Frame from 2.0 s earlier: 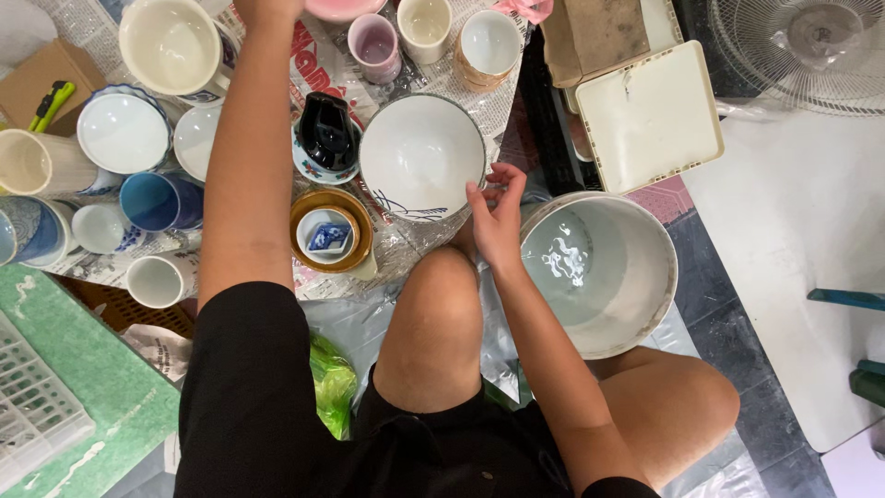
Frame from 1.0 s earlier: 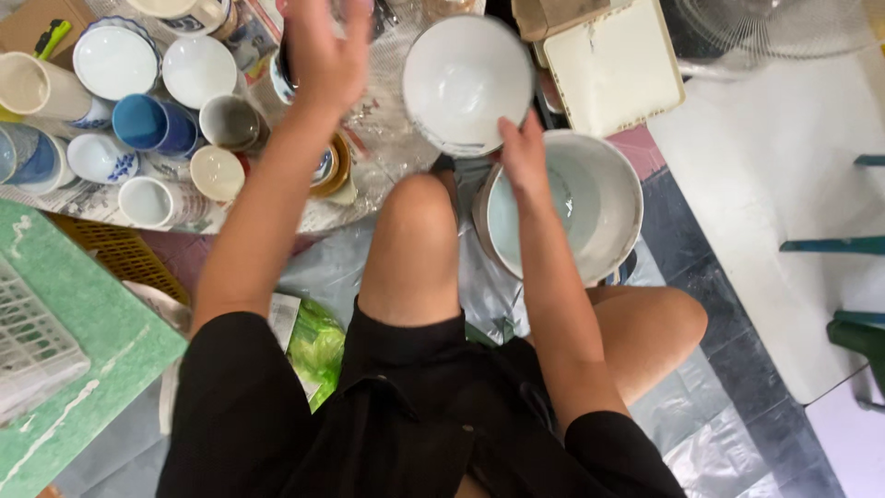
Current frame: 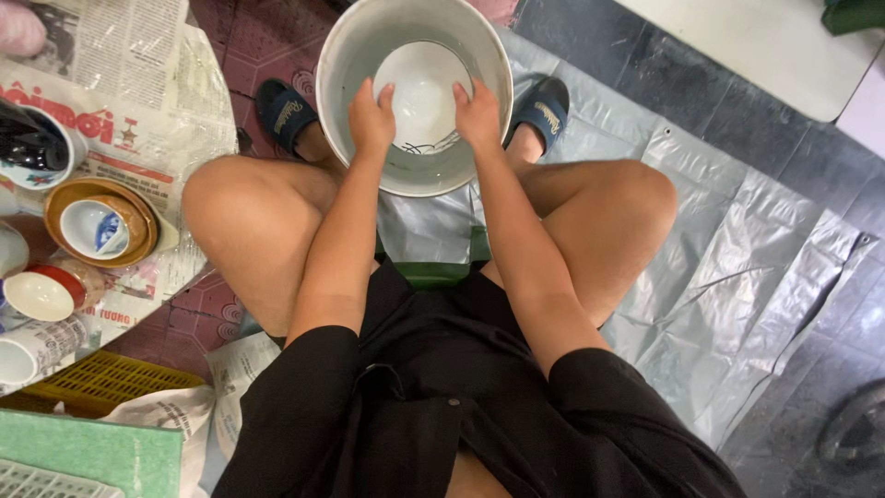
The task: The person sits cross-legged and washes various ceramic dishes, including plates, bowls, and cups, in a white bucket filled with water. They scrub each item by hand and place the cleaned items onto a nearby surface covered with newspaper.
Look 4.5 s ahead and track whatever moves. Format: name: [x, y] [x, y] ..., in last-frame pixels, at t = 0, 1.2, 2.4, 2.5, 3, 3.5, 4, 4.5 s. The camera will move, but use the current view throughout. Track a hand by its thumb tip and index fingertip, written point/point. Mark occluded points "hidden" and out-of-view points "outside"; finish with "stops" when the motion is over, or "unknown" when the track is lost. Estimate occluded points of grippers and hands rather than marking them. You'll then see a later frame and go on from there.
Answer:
large white bowl with blue markings: [423, 97] [412, 92] [409, 89] [414, 87] [410, 85] [416, 73] [394, 83] [415, 79]
left hand: [389, 89]/[368, 79] [389, 107]/[361, 82] [375, 84]/[373, 85] [378, 85]/[376, 84] [380, 83]/[389, 78] [364, 70]/[381, 72] [378, 70]/[362, 63] [419, 108]/[389, 52]
right hand: [455, 85]/[468, 75] [442, 85]/[445, 80] [435, 86]/[453, 80] [436, 89]/[453, 75] [425, 76]/[455, 42] [385, 88]/[384, 81] [431, 55]/[412, 65] [430, 61]/[421, 69]

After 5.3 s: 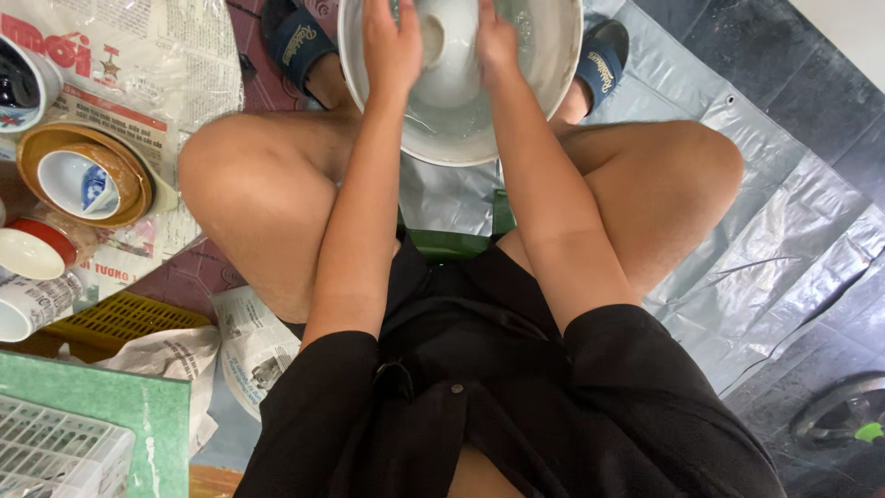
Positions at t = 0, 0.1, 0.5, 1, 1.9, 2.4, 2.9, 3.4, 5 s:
large white bowl with blue markings: [447, 48] [445, 36] [442, 29] [422, 8] [415, 27] [444, 30] [441, 48] [441, 28] [459, 27]
left hand: [407, 0]/outside [399, 0]/outside outside outside outside outside outside [407, 2]/outside [443, 62]/outside
right hand: outside/[470, 14] outside/[475, 3] outside [438, 15]/outside [466, 4]/outside outside/[475, 5] outside/[469, 25] outside outside

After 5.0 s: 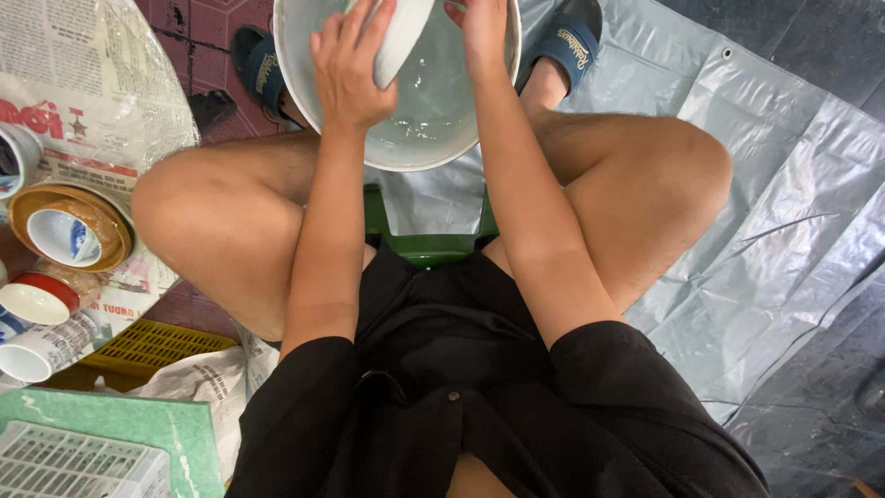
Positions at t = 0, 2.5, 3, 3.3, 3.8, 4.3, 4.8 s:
large white bowl with blue markings: [394, 30] [369, 35] [384, 35] [356, 27] [370, 28] outside [230, 26]
left hand: [388, 67]/outside [375, 36]/[344, 15] [386, 38]/[361, 9] [379, 31]/[347, 6] [305, 3]/[302, 6] [401, 87]/[368, 71] [493, 163]/[495, 153]
right hand: outside [436, 7]/[414, 8] [439, 5]/[415, 5] [438, 2]/[415, 4] [424, 7]/[431, 7] [436, 8]/outside [268, 14]/[269, 1]

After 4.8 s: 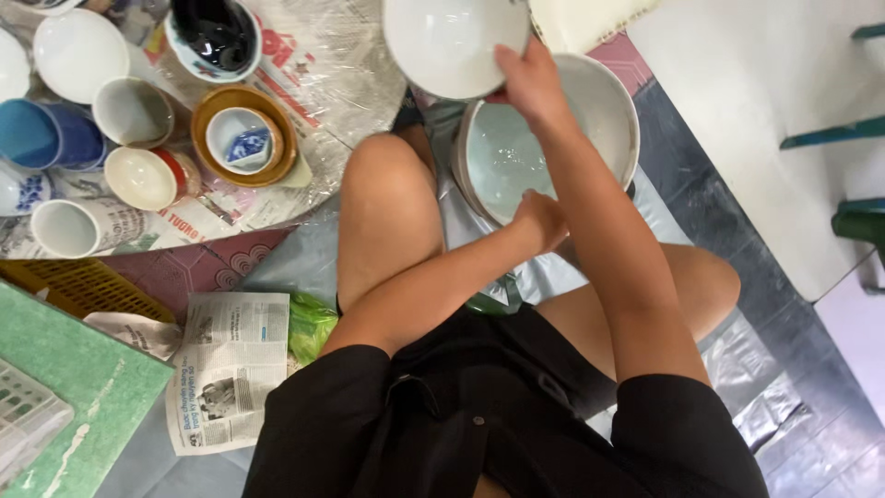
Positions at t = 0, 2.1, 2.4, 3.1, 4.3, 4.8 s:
large white bowl with blue markings: [455, 33] outside stops
small black oval dish: [210, 28] hidden [530, 50] [532, 132] [527, 144] [566, 127]
left hand: [551, 231]/[553, 226] [560, 176]/[569, 158] [535, 158]/[542, 142] [505, 140]/[509, 124] [518, 146]/[516, 127] [509, 130]/[515, 90]

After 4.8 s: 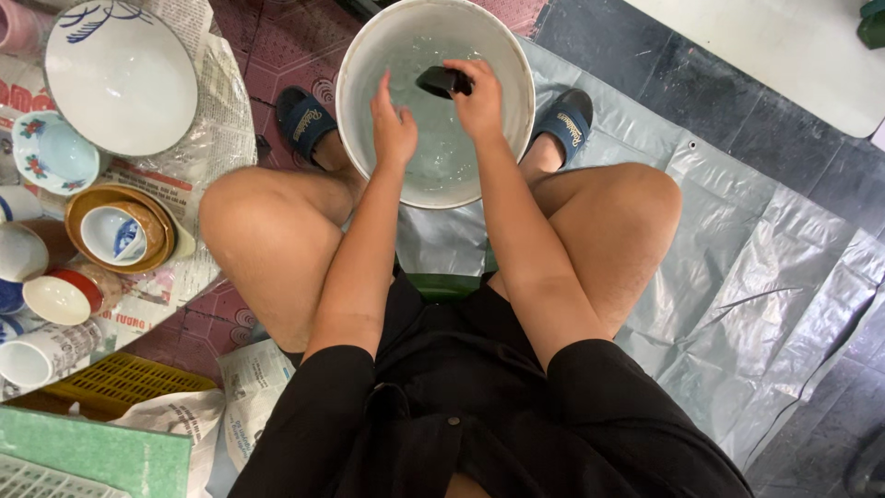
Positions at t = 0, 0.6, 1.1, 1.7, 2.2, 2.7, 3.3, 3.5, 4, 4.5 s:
small black oval dish: [444, 82] [429, 85] [415, 98] [417, 96] [433, 59] [426, 108] [413, 92] [421, 90] [420, 83] [446, 80]
left hand: [403, 110]/[386, 71] [415, 105]/[390, 73] [398, 89]/[399, 94] [394, 86]/[390, 77] [391, 107]/[375, 71] [408, 109]/[393, 80] [395, 84]/[396, 83] [415, 91]/[405, 75] [408, 102]/[393, 71] [403, 105]/[384, 65]
right hand: [452, 89]/[448, 63] [443, 85]/[443, 88] [426, 94]/[428, 98] [431, 91]/[426, 84] [449, 71]/[442, 44] [434, 100]/[437, 90] [420, 82]/[421, 80] [429, 91]/[430, 76] [429, 88]/[427, 64] [454, 79]/[464, 66]

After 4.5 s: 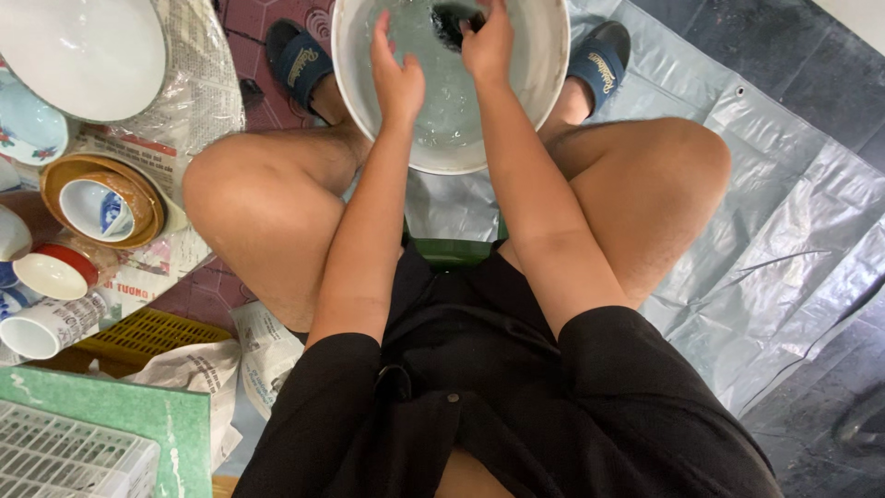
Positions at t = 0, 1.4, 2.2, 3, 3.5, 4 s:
small black oval dish: [456, 25] [429, 45] [433, 64] [429, 51] [428, 43] [441, 25]
left hand: [406, 58]/[382, 10] [404, 39]/[398, 19] [403, 56]/[384, 23] [424, 50]/[415, 43] [413, 46]/[403, 19] [392, 53]/[372, 15]
right hand: [466, 24]/[477, 7] [438, 31]/[438, 22] [445, 56]/[449, 52] [439, 49]/[440, 47] [448, 43]/[447, 30] [461, 23]/outside

